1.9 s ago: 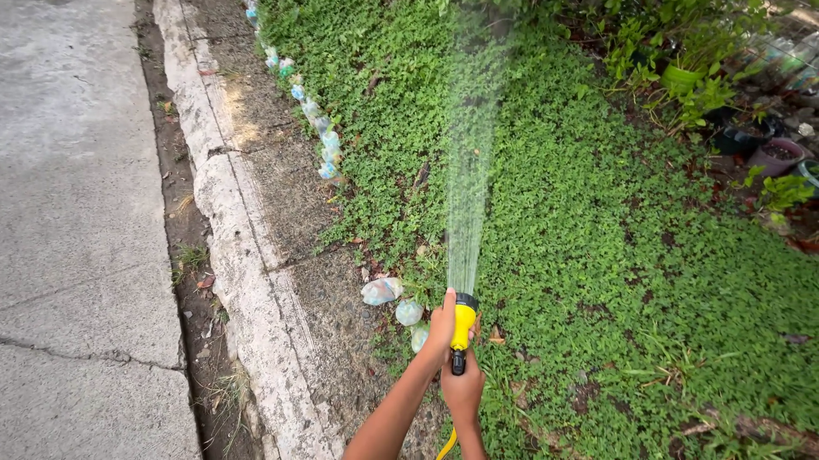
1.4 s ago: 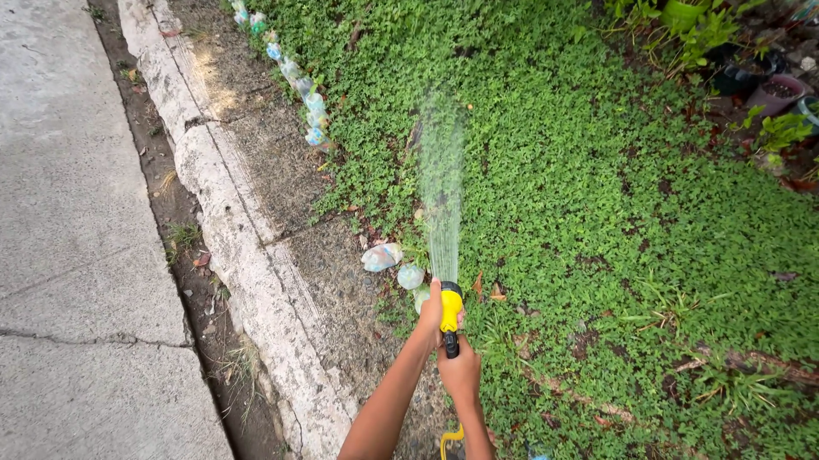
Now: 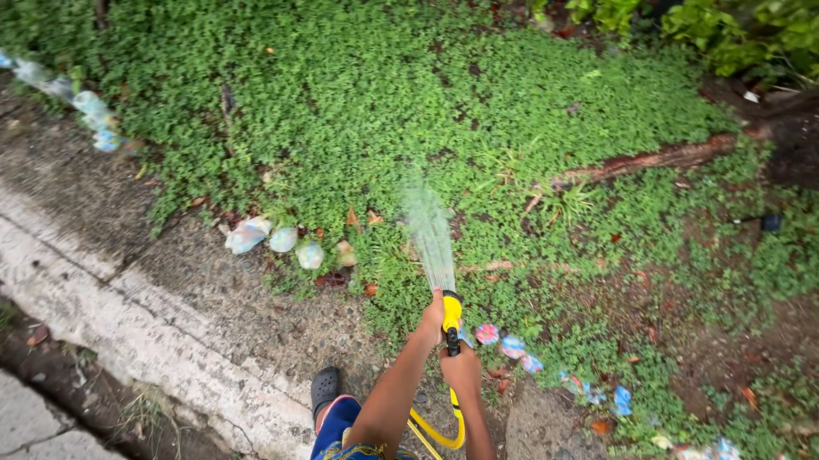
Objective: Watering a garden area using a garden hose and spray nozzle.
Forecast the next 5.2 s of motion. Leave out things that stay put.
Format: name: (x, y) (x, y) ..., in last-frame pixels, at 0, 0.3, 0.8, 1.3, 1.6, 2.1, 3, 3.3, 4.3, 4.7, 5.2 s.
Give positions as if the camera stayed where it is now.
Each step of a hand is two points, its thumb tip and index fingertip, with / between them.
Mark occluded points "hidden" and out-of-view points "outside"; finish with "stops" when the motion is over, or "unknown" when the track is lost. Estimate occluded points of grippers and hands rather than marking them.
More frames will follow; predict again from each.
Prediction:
yellow and black spray nozzle with garden hose: (452, 317) (458, 334) (384, 319) (379, 269) (394, 273) (401, 304) (408, 324) (413, 314) (409, 308) stops
left hand: (437, 283)/(459, 302) (443, 299)/(464, 318) (354, 294)/(382, 301) (350, 242)/(376, 258) (367, 249)/(388, 265) (375, 276)/(400, 289) (379, 297)/(405, 306) (384, 284)/(413, 297) (377, 280)/(407, 292) (378, 282)/(404, 294) (377, 285)/(402, 297)
right hand: (444, 348)/(453, 349) (450, 365)/(458, 365) (390, 354)/(398, 347) (375, 308)/(383, 296) (390, 309)/(399, 303) (401, 339)/(407, 330) (411, 362)/(418, 358) (414, 350)/(422, 348) (410, 344)/(414, 335) stops

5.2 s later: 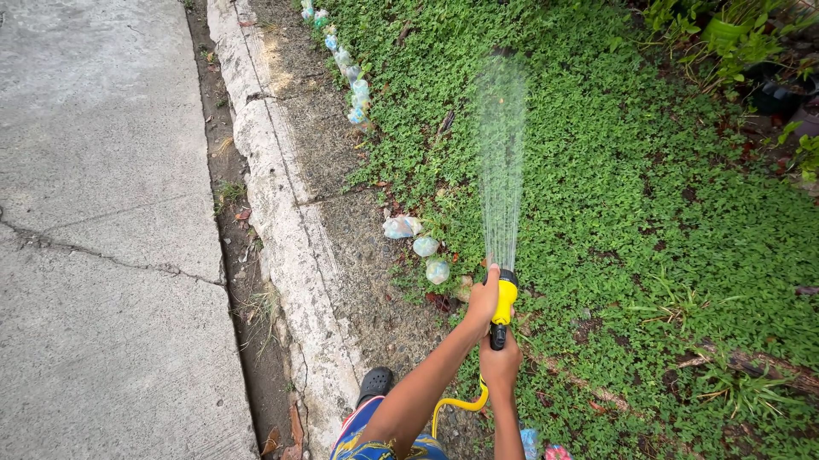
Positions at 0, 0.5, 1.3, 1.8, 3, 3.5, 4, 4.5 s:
yellow and black spray nozzle with garden hose: (504, 304) (513, 317) (552, 417) (537, 427) (533, 355) (555, 360) (546, 371) (536, 359)
left hand: (495, 265)/(508, 291) (506, 278)/(517, 306) (571, 377)/(567, 412) (570, 395)/(555, 426) (565, 326)/(550, 355) (596, 337)/(578, 365) (587, 348)/(568, 376) (575, 331)/(556, 362)
right hand: (486, 331)/(494, 323) (491, 343)/(500, 339) (517, 422)/(527, 430) (500, 418)/(509, 430) (498, 350)/(509, 358) (517, 346)/(529, 357) (509, 356)/(518, 366) (500, 349)/(505, 361)

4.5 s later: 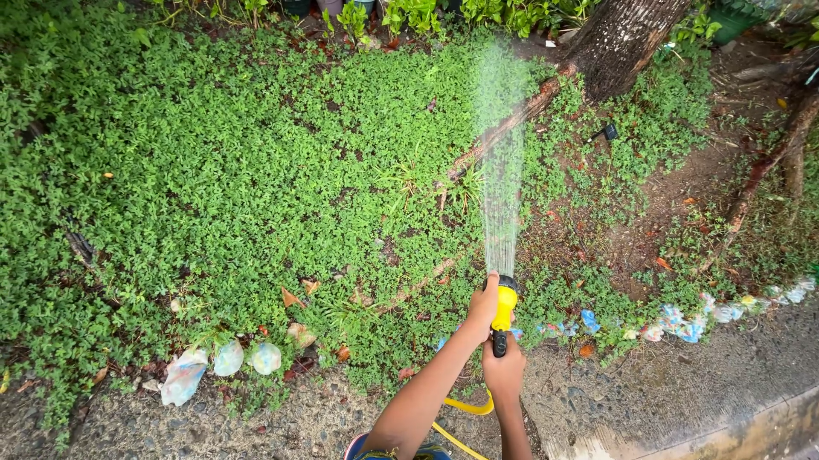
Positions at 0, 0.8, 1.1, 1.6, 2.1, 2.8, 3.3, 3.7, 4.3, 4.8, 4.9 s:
yellow and black spray nozzle with garden hose: (504, 312) (537, 337) (540, 343) (529, 347) (511, 345) (482, 354) (480, 375) (522, 405) outside outside outside
left hand: (494, 270)/(508, 297) (534, 294)/(543, 321) (537, 301)/(547, 331) (524, 303)/(535, 331) (502, 306)/(518, 331) (463, 320)/(486, 338) (457, 341)/(479, 357) (504, 366)/(518, 384) outside outside outside
right hand: (487, 338)/(496, 337) (515, 360)/(522, 361) (518, 366)/(525, 368) (512, 370)/(521, 374) (499, 371)/(507, 372) (480, 385)/(485, 387) (483, 413)/(488, 408) (509, 441)/(515, 430) outside outside outside

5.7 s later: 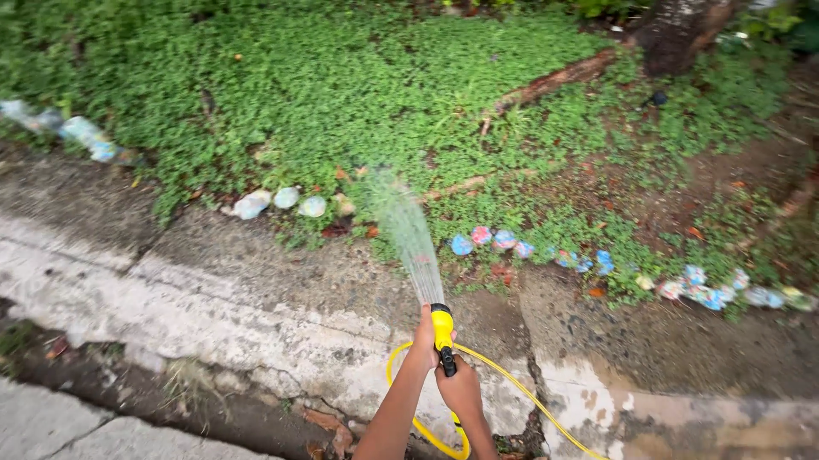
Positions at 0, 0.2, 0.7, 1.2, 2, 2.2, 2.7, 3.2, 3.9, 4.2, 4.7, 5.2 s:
yellow and black spray nozzle with garden hose: (443, 335) (478, 349) (590, 407) (676, 453) (583, 349) (545, 323) (455, 296) (460, 309) (448, 312) (435, 307) (449, 306) (424, 295)
left hand: (424, 301)/(447, 314) (463, 312)/(484, 332) (591, 362)/(600, 397) (702, 407)/(693, 444) (589, 302)/(581, 320) (539, 278)/(539, 298) (438, 259)/(454, 277) (441, 280)/(462, 295) (427, 285)/(445, 297) (411, 283)/(428, 294) (430, 280)/(449, 292) (405, 270)/(425, 281)
right hand: (439, 365)/(446, 365) (470, 380)/(476, 384) (557, 426)/(564, 433) outside (549, 371)/(552, 374) (518, 347)/(524, 344) (445, 327)/(450, 322) (458, 334)/(463, 335) (449, 337)/(456, 339) (438, 332)/(445, 335) (449, 329)/(456, 332) (423, 320)/(432, 323)

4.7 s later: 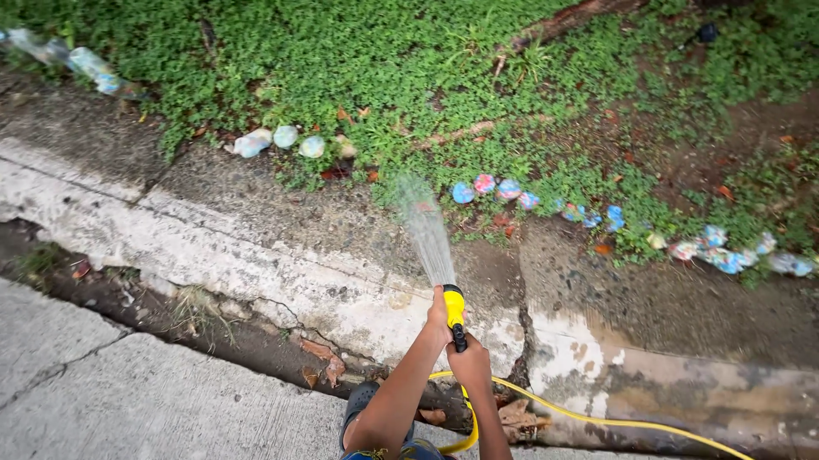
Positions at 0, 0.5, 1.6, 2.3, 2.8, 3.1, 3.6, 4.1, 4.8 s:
yellow and black spray nozzle with garden hose: (454, 313) (427, 299) (337, 248) (341, 243) (345, 237) (342, 242) (374, 249) (409, 258) (385, 255)
left hand: (437, 280)/(458, 295) (411, 268)/(432, 281) (312, 224)/(339, 232) (312, 215)/(342, 226) (316, 205)/(344, 219) (310, 209)/(339, 223) (342, 216)/(368, 229) (378, 222)/(403, 234) (359, 221)/(386, 236)
right hand: (450, 342)/(458, 345) (423, 329)/(432, 332) (338, 278)/(348, 278) (340, 274)/(350, 271) (341, 270)/(348, 263) (340, 276)/(347, 264) (372, 288)/(376, 273) (408, 305)/(411, 291) (383, 293)/(390, 287)

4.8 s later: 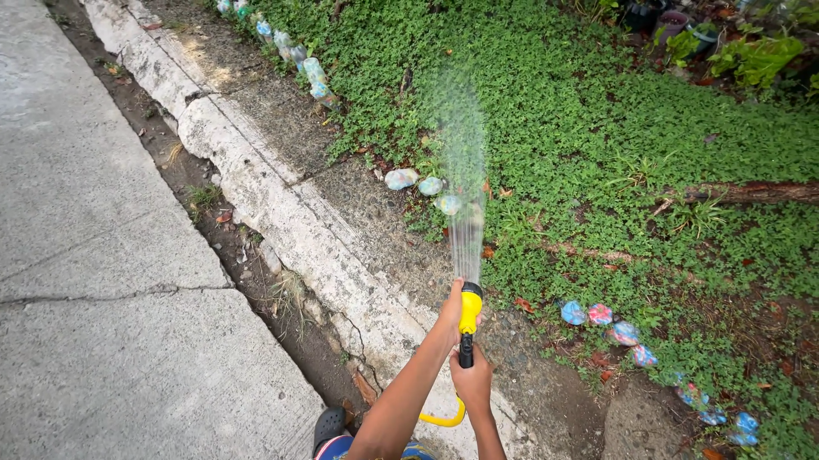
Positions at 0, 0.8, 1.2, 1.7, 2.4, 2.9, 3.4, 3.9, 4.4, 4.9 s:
yellow and black spray nozzle with garden hose: (470, 317) (376, 248) (365, 241) (419, 283) (426, 262) (472, 287) (472, 295) (391, 243) (395, 239) (424, 244)
left hand: (460, 276)/(478, 301) (363, 216)/(383, 234) (351, 209)/(371, 227) (420, 249)/(431, 272) (420, 224)/(436, 250) (466, 248)/(482, 273) (472, 254)/(484, 282) (389, 206)/(404, 232) (409, 205)/(408, 234) (446, 211)/(438, 240)
right hand: (453, 351)/(461, 349) (367, 280)/(374, 278) (355, 271)/(362, 271) (400, 309)/(407, 312) (408, 293)/(418, 288) (451, 318)/(459, 314) (446, 322)/(457, 320) (372, 270)/(380, 270) (365, 253)/(373, 257) (394, 250)/(405, 255)

